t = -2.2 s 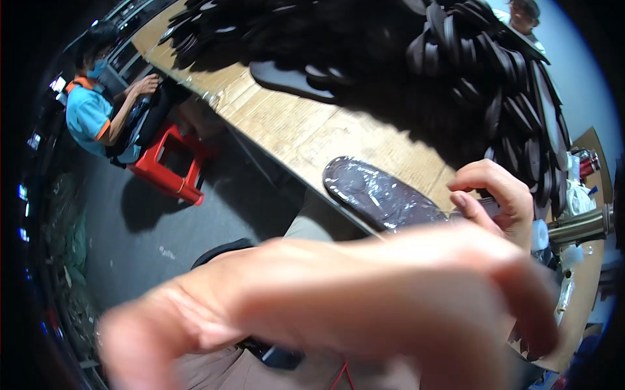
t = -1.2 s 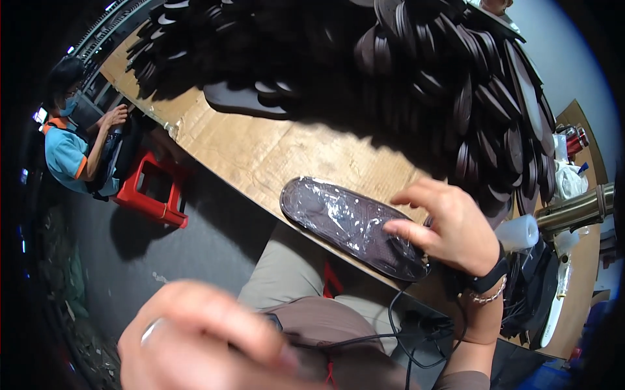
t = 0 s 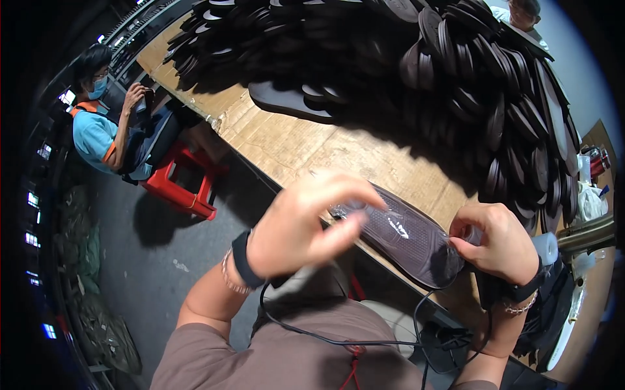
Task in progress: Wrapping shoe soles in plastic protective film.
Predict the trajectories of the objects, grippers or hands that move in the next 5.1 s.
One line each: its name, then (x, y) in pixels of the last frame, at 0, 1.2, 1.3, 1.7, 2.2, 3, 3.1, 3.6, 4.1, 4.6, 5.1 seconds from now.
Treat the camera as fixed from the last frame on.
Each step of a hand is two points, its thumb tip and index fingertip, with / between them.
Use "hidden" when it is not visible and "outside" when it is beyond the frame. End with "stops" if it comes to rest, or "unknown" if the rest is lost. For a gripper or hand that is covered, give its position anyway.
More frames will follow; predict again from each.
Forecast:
clear plastic film sheet: (396, 226) (405, 218) (405, 218) (405, 218) (386, 227) (395, 224) (393, 225) (407, 222) (439, 228) (432, 221) (405, 216)
left hand: (360, 225)/(371, 217) (326, 258)/(394, 261) (307, 303)/(443, 309) outside unknown
right hand: (454, 244)/(458, 232) (539, 329)/(533, 292) (564, 334)/(548, 297) (467, 273)/(475, 258) (437, 240)/(443, 229) (449, 240)/(459, 236) (452, 243)/(459, 236) (477, 226)/(483, 223) (477, 215)/(483, 219) (476, 216)/(479, 217) (445, 235)/(460, 211)

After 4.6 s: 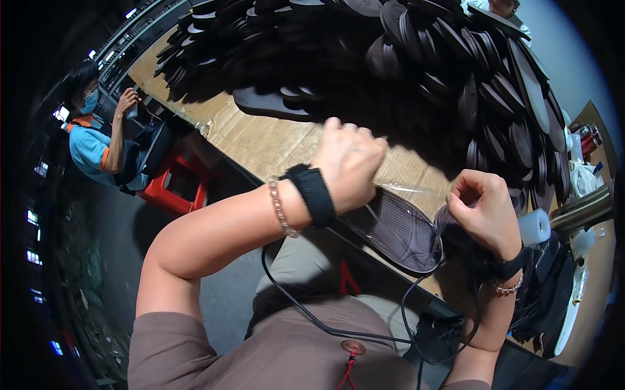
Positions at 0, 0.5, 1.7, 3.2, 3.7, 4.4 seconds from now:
clear plastic film sheet: (407, 205) (381, 202) (339, 185) (322, 190) (327, 192) (333, 190)
left hand: (363, 182)/(367, 158) (351, 159)/(350, 156) (372, 148)/(370, 140) (310, 166)/(326, 146) (338, 154)/(335, 153) (339, 142)/(334, 143)
right hand: (454, 197)/(458, 199) (417, 215)/(430, 189) (345, 210)/(353, 205) (343, 229)/(340, 223) (344, 209)/(345, 206) (351, 205)/(359, 208)

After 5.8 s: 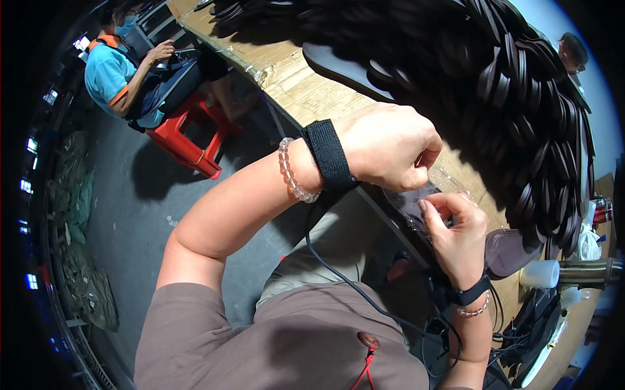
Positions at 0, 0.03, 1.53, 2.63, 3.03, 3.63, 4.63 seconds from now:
clear plastic film sheet: (426, 195) (426, 195) (439, 203) (438, 204) (438, 197) (442, 192) (443, 193)
left hand: (417, 169)/(415, 159) (416, 169)/(414, 160) (431, 177)/(428, 166) (436, 176)/(429, 164) (440, 176)/(433, 164) (443, 179)/(436, 170) (431, 188)/(430, 174)
right hand: (423, 206)/(428, 201) (425, 205)/(429, 202) (448, 213)/(459, 184) (447, 203)/(456, 190) (432, 200)/(439, 192) (445, 182)/(459, 180) (431, 195)/(433, 192)

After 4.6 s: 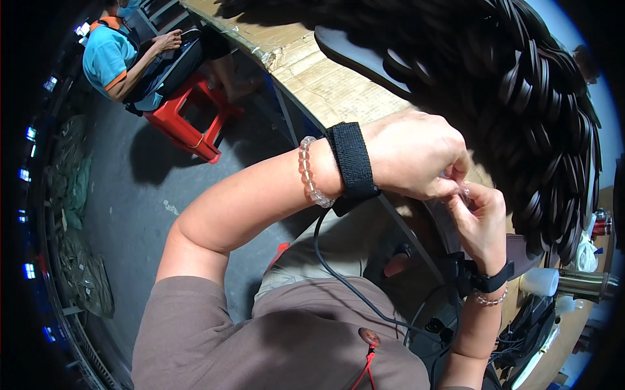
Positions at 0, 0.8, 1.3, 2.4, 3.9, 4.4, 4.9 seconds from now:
clear plastic film sheet: (457, 195) (463, 221) (472, 228) (457, 217) (440, 186) (436, 179) (429, 184)
left hand: (447, 190)/(446, 175) (443, 193)/(436, 179) (433, 189)/(426, 181) (225, 33)/(277, 47) (434, 134)/(441, 136) (436, 127)/(444, 134) (445, 150)/(444, 137)
right hand: (445, 196)/(446, 193) (486, 237)/(488, 231) (511, 239)/(513, 240) (491, 248)/(495, 250) (429, 213)/(462, 185) (439, 179)/(445, 190) (430, 184)/(445, 194)

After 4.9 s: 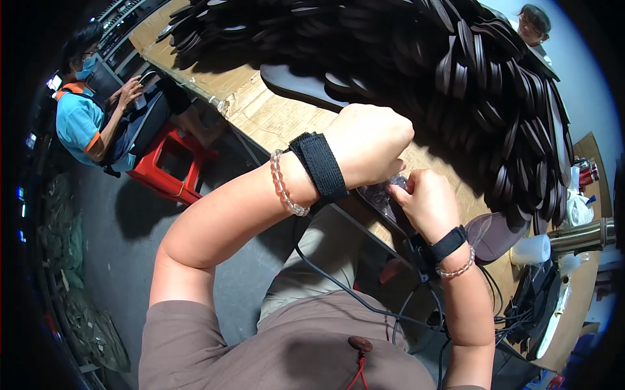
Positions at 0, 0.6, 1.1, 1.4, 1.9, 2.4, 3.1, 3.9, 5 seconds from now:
dark brown textured shoe sole: (395, 207) (395, 207) (395, 207) (395, 207) (395, 207) (395, 207) (395, 207) (395, 207) (411, 213)
clear plastic film sheet: (389, 190) (425, 214) (423, 208) (429, 207) (425, 205) (425, 217) (412, 215) (407, 214) (413, 210)
left hand: (393, 156)/(391, 144) (386, 160)/(393, 146) (428, 257)/(431, 252) (433, 258)/(439, 251) (435, 251)/(442, 241) (390, 148)/(419, 115) (362, 181)/(370, 175) (344, 193)/(365, 191) (345, 216)/(371, 172)
right hand: (392, 189)/(409, 195) (476, 216)/(495, 206) (488, 199)/(503, 201) (492, 203)/(494, 204) (485, 213)/(488, 214) (481, 211)/(489, 209) (462, 252)/(465, 247) (449, 267)/(448, 255) (385, 265)/(415, 216)

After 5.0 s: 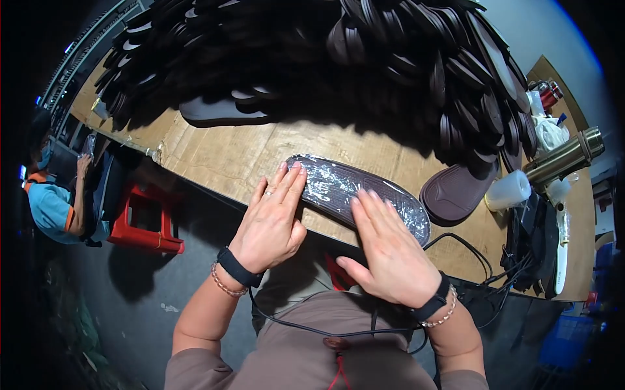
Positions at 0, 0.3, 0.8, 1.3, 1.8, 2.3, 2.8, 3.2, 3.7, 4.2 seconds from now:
dark brown textured shoe sole: (355, 197) (355, 199) (362, 195) (367, 197) (329, 193) (235, 155) (219, 154) (221, 156) (218, 152) (221, 150)
clear plastic film sheet: (355, 193) (355, 196) (362, 193) (366, 195) (329, 191) (234, 153) (219, 152) (222, 154) (219, 150) (221, 148)
right hand: (345, 258)/(359, 199) (399, 265)/(412, 214) (410, 267)/(420, 221) (418, 256)/(424, 220) (421, 240)/(428, 212) (426, 236)/(430, 209) (404, 200)/(402, 176) (274, 129)/(299, 124) (276, 106)/(301, 109) (271, 97)/(280, 110)

